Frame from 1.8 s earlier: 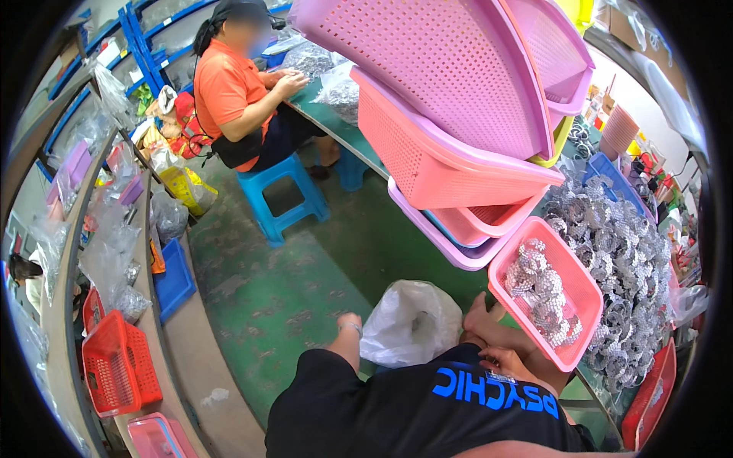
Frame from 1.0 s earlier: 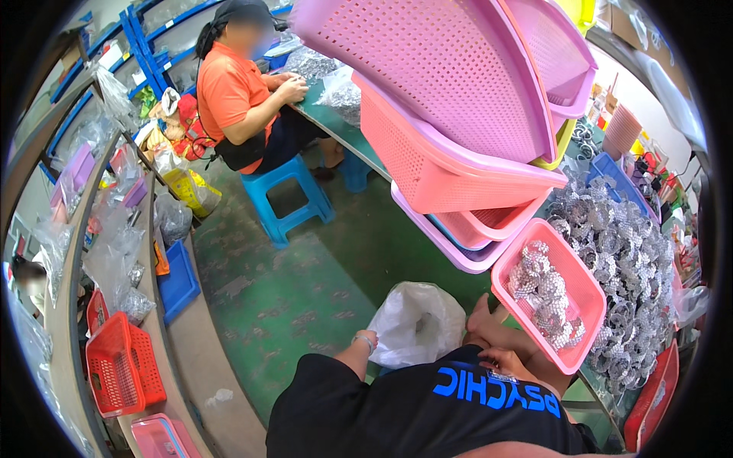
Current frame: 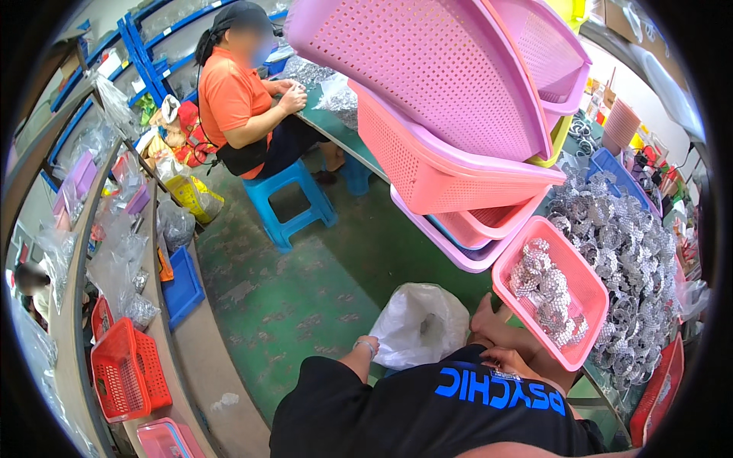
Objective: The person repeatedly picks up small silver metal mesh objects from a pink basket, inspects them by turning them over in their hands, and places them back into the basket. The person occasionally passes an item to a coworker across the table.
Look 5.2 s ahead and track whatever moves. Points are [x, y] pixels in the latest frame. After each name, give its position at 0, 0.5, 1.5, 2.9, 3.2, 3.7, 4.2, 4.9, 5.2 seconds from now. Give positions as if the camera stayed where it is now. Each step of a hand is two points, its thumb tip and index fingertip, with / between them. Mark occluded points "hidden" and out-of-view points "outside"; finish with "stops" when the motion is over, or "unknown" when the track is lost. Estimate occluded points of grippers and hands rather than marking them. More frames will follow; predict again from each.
white plastic bag: [419, 325] [421, 325] [429, 330] [526, 358] stops
silver mesh cuff bracelet: hidden hidden [571, 331] [571, 331] [571, 331] [571, 331] [571, 331] [565, 326] [587, 300]
silver mesh cuff bracelet: hidden hidden [547, 285] [547, 290] [560, 279] [565, 282] [553, 279] [545, 277] hidden
left hand: [376, 339]/[378, 342] [388, 337]/[389, 340] [382, 346]/[384, 350] [480, 332]/[482, 320] [501, 332]/[508, 318] [558, 291]/[560, 269] [563, 259]/[553, 257] [564, 263]/[548, 254] [569, 262]/[560, 260]
right hand: [483, 368]/[482, 356] [486, 368]/[486, 358] [504, 371]/[503, 358] [562, 306]/[560, 286] [579, 288]/[577, 273] [583, 283]/[580, 268] [569, 310]/[577, 288] [563, 324]/[565, 313] [590, 295]/[589, 284]

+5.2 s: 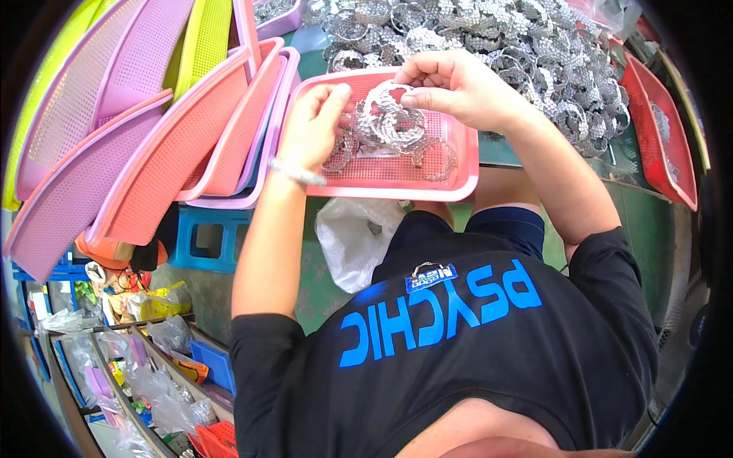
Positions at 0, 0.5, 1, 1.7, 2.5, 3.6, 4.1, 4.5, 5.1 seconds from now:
silver mesh cuff bracelet: [389, 114] [359, 118] [349, 123] [351, 124] [350, 118] [353, 123] [346, 127] [344, 120] [335, 123]
left hand: [354, 93]/[353, 97] [355, 134]/[346, 101] [346, 146]/[337, 95] [339, 144]/[340, 94] [341, 136]/[338, 90] [383, 131]/[306, 87] [384, 135]/[299, 89] [373, 139]/[298, 94] [373, 141]/[293, 100]
right hand: [406, 101]/[396, 90] [396, 127]/[373, 92] [378, 133]/[361, 78] [381, 141]/[360, 75] [382, 131]/[365, 69] [384, 131]/[359, 83] [378, 129]/[355, 86] [386, 122]/[361, 83] [373, 129]/[349, 82]

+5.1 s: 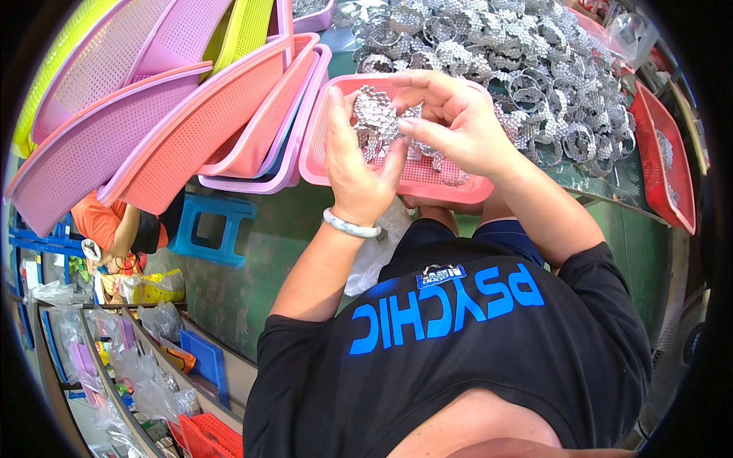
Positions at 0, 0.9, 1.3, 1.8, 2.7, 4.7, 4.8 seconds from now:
silver mesh cuff bracelet: [376, 114] [374, 116] [374, 117] [375, 117] [369, 119] [395, 119] [397, 120]
left hand: [401, 140]/[333, 90] [390, 139]/[334, 96] [377, 152]/[326, 114] [284, 205]/[270, 193] [369, 192]/[336, 148] [340, 168]/[338, 139] [331, 176]/[334, 151]
right hand: [406, 126]/[389, 80] [405, 128]/[385, 85] [408, 126]/[391, 84] [408, 124]/[392, 86] [402, 120]/[386, 90] [422, 124]/[413, 84] [424, 122]/[416, 84]

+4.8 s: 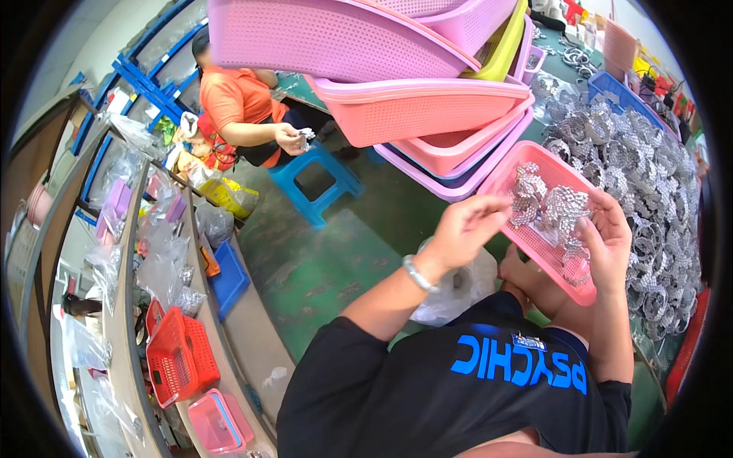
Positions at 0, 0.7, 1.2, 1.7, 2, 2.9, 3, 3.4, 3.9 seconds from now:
silver mesh cuff bracelet: [566, 208] [570, 216] [576, 212] [586, 231] [591, 248] [591, 215] [591, 213] [593, 206] [595, 204]
silver mesh cuff bracelet: [306, 136] [306, 136] [350, 183] [394, 233] [450, 274] hidden hidden hidden hidden
left hand: [502, 219]/[510, 200] [297, 145]/[318, 137] [295, 157]/[308, 152] [376, 230]/[382, 227] [440, 271]/[441, 272] [566, 200]/[581, 212] [570, 202]/[582, 211] [580, 207]/[583, 207] [586, 218]/[589, 212]
right hand: [582, 222]/[591, 191] [583, 239]/[588, 209] [575, 242]/[581, 215] [606, 241]/[610, 218] [609, 253]/[618, 225] [610, 228]/[608, 207] [608, 226]/[609, 202] [610, 223]/[617, 194] [611, 225]/[617, 194]

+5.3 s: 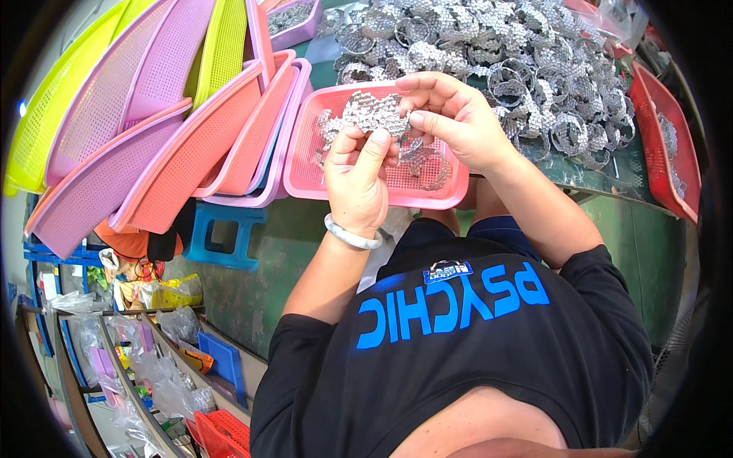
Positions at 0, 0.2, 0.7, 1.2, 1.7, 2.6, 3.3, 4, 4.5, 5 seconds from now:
silver mesh cuff bracelet: [377, 116] [374, 117] [373, 119] [373, 114] [373, 114] [376, 116] [376, 114] [372, 129] [321, 151] [362, 141]
left hand: [380, 135]/[374, 129] [382, 137]/[377, 127] [385, 140]/[380, 125] [390, 140]/[388, 129] [393, 140]/[390, 125] [397, 141]/[389, 146] [409, 150]/[356, 92] [405, 160]/[349, 100] [322, 178]/[315, 133] [386, 164]/[335, 112]
right hand: [415, 116]/[398, 86] [414, 119]/[399, 86] [408, 128]/[389, 92] [404, 125]/[389, 95] [407, 125]/[390, 101] [409, 126]/[393, 95] [412, 133]/[395, 99] [415, 139]/[393, 107] [422, 132]/[404, 104] [406, 152]/[386, 109]

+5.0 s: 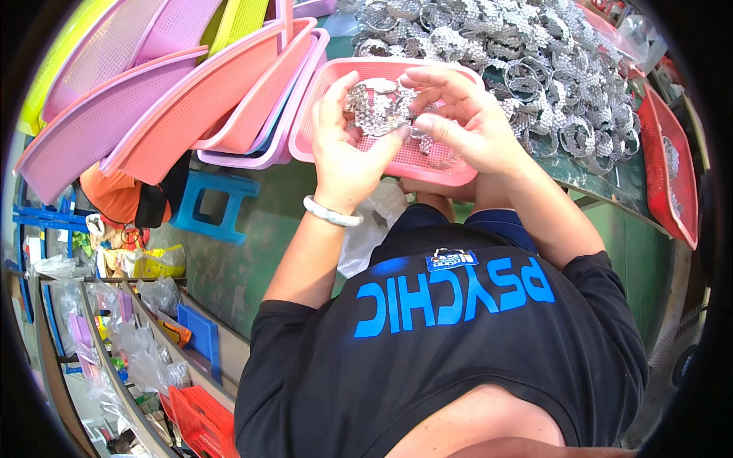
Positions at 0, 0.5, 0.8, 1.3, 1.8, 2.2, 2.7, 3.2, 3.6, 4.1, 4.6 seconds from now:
white plastic bag: [369, 227] [369, 227] [369, 227] [369, 227] [362, 222] [358, 220] [346, 208] [348, 217] [337, 219] [356, 196] [331, 230]
silver mesh cuff bracelet: [380, 108] [399, 98] [368, 137] [353, 223] hidden hidden hidden hidden hidden hidden hidden
left hand: [402, 133]/[356, 75] [418, 132]/[355, 68] [387, 169]/[341, 119] [356, 226]/[335, 225] [368, 270]/[376, 284] [379, 258]/[378, 269] [358, 242]/[355, 239] [359, 248]/[354, 243] [346, 245]/[335, 235] [351, 145]/[352, 135] [333, 225]/[314, 218]
right hand: [423, 124]/[409, 80] [427, 123]/[415, 75] [426, 128]/[408, 82] [475, 113]/[461, 80] [538, 120]/[524, 91] [538, 126]/[524, 94] [541, 127]/[527, 96] [519, 113]/[512, 94] [419, 84]/[391, 70] [443, 89]/[423, 82] [459, 96]/[437, 80]

